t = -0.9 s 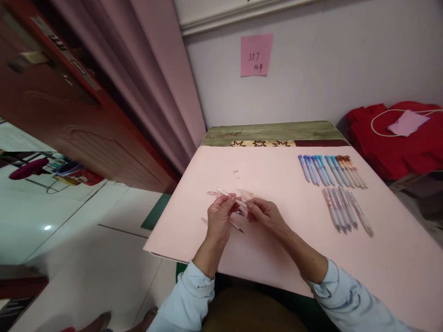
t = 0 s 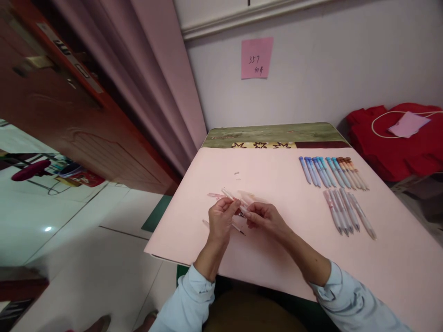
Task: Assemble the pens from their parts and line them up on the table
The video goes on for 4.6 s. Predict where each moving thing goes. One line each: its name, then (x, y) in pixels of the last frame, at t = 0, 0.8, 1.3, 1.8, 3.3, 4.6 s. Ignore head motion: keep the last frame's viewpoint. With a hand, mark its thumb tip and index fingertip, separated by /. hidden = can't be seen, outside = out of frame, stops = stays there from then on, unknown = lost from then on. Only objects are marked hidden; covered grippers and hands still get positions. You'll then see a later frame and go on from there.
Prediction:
pale pink patterned pen: (237, 205) (321, 207) (324, 203) (325, 211) stops
pink upper pen barrel: (215, 196) (215, 196) (215, 196) (215, 196) (203, 200) (207, 201)
left hand: (240, 200)/(237, 205) (203, 204)/(201, 203) (193, 212)/(192, 212) (202, 212)/(201, 211) (201, 200)/(199, 199) (212, 199)/(212, 200)
right hand: (246, 214)/(247, 218) (327, 221)/(331, 226) (325, 215)/(333, 217) (261, 191)/(263, 196) (238, 214)/(241, 220) (245, 216)/(245, 219)

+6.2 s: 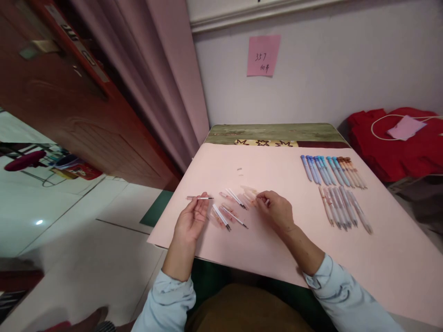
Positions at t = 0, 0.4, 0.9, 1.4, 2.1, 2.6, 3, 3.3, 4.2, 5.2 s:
pink upper pen barrel: (196, 198) (203, 197) (207, 192) (207, 190) (222, 191) (224, 190) (225, 190) (226, 190) (228, 191) (232, 194)
white ink refill: (204, 198) (212, 198) (217, 193) (219, 192) (235, 195) (235, 195) hidden hidden hidden hidden
translucent lower pen barrel: (250, 196) (251, 197) (249, 195) (246, 197) (249, 199) (245, 199) (245, 201) (245, 201) (246, 202) (249, 209)
left hand: (198, 200)/(198, 196) (206, 199)/(205, 196) (213, 193)/(213, 191) (213, 189)/(213, 191) (230, 190)/(228, 193) (232, 190)/(229, 192) (232, 190)/(229, 193) (234, 191)/(231, 193) (236, 192)/(232, 194) (242, 197)/(237, 200)
right hand: (260, 200)/(259, 201) (255, 199)/(256, 200) (256, 198)/(254, 194) (253, 201)/(250, 199) (253, 202)/(251, 197) (249, 202)/(251, 199) (249, 203)/(251, 201) (251, 201)/(251, 209) (246, 207)/(251, 205) (247, 208)/(247, 207)

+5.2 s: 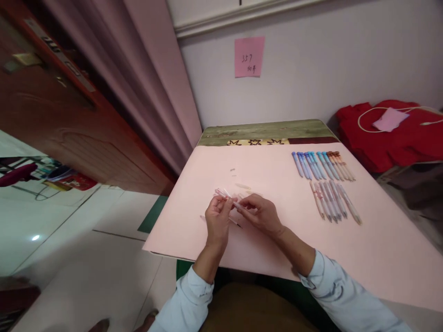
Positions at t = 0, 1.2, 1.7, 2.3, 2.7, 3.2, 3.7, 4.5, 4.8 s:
pink upper pen barrel: (224, 196) (309, 190) stops
translucent lower pen barrel: (242, 209) (314, 201) (316, 208) stops
white ink refill: hidden (230, 200) (230, 200) (230, 200) (230, 200) (229, 200) (225, 194) (230, 186) (234, 189)
translucent lower pen barrel: hidden (254, 193) (254, 193) (254, 193) (253, 191) (254, 190) (261, 183) stops
left hand: (234, 199)/(229, 201) (194, 212)/(193, 210) (209, 200)/(209, 201) (229, 191)/(229, 195) (229, 190)/(230, 193) (228, 190)/(229, 194) (211, 189)/(219, 191) (219, 190)/(215, 189) (223, 193)/(220, 193)
right hand: (239, 208)/(240, 208) (312, 202)/(316, 207) (258, 187)/(260, 191) (258, 187)/(260, 192) (258, 194)/(257, 194) (259, 191)/(260, 194) (263, 183)/(261, 188) (261, 184)/(261, 189) (263, 184)/(264, 185)

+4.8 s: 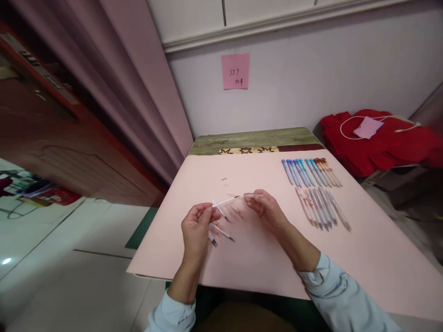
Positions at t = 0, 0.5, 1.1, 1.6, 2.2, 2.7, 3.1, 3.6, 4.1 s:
white ink refill: (225, 201) (229, 205) (234, 207) (250, 194) (248, 191) (237, 199) (235, 201) (232, 203) (227, 203)
translucent lower pen barrel: (252, 196) (250, 199) (241, 214) (250, 206) (250, 203) (247, 206) (246, 207) (244, 208) (241, 208)
pink upper pen barrel: (212, 211) (212, 211) (212, 211) (212, 211) (211, 211) (212, 200) (211, 199) (208, 201) (211, 199)
left hand: (213, 207)/(210, 206) (216, 209)/(214, 209) (232, 196)/(229, 198) (194, 213)/(194, 212) (207, 214)/(208, 214) (214, 199)/(213, 198) (212, 197)/(211, 198) (210, 199)/(209, 200) (215, 198)/(214, 198)
right hand: (253, 196)/(255, 196) (251, 198)/(252, 199) (241, 215)/(237, 212) (250, 202)/(249, 201) (249, 201)/(249, 202) (243, 206)/(242, 206) (243, 207)/(242, 208) stops

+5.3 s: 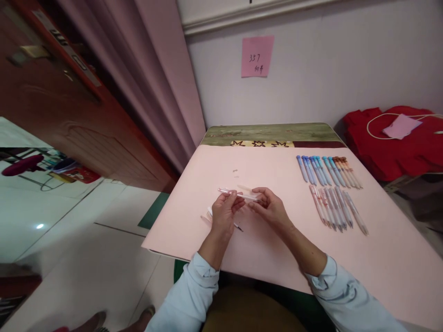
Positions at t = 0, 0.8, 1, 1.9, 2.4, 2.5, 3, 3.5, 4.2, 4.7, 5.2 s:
translucent lower pen barrel: (251, 197) (251, 199) (251, 201) (251, 201) (264, 208) (302, 197) (359, 212) (358, 215) (369, 228) stops
pink upper pen barrel: (228, 192) (229, 192) (230, 192) (231, 190) (248, 195) (289, 182) (350, 196) (349, 199) (357, 206) stops
white ink refill: (231, 200) (231, 200) (231, 200) (231, 200) (231, 200) (231, 200) (231, 200) (231, 200) (224, 199) (219, 194) (214, 179)
left hand: (238, 192)/(236, 193) (238, 192)/(237, 193) (239, 193)/(237, 193) (242, 193)/(239, 193) (253, 200)/(250, 198) (248, 200)/(245, 195) (203, 198)/(202, 196) (192, 205)/(191, 203) (197, 204)/(196, 203) (226, 198)/(224, 196) (219, 177)/(216, 181)
right hand: (251, 202)/(253, 196) (251, 203)/(252, 201) (253, 198)/(252, 205) (252, 199)/(253, 209) (273, 211)/(274, 213) (312, 207)/(312, 209) (366, 215)/(369, 219) (351, 206)/(353, 208) (231, 196)/(232, 195) (253, 183)/(252, 186) (247, 190)/(247, 192)

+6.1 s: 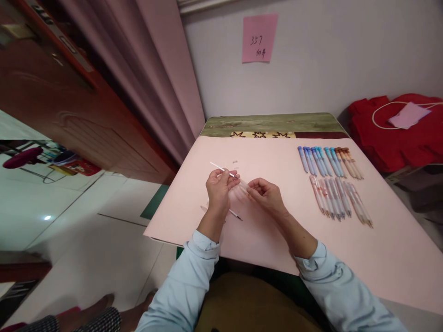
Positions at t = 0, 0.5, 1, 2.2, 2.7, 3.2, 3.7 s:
white ink refill: (224, 170) (231, 174) (250, 170) (261, 164) (242, 177) (239, 181) (231, 186)
translucent lower pen barrel: (246, 186) (245, 190) (255, 185) (264, 180) (255, 187) (254, 190) (250, 193)
pink upper pen barrel: (238, 193) (238, 193) (238, 193) (250, 187) (225, 178) (207, 179) (210, 180)
left hand: (229, 168)/(225, 172) (236, 171)/(231, 175) (232, 174)/(229, 172) (249, 188)/(256, 189) (228, 183)/(222, 181) (209, 176)/(211, 179) (212, 175)/(215, 181)
right hand: (248, 189)/(248, 189) (245, 191)/(244, 188) (254, 184)/(254, 180) (263, 176)/(262, 176) (254, 186)/(252, 185) (252, 189)/(250, 189) (247, 194)/(244, 194)

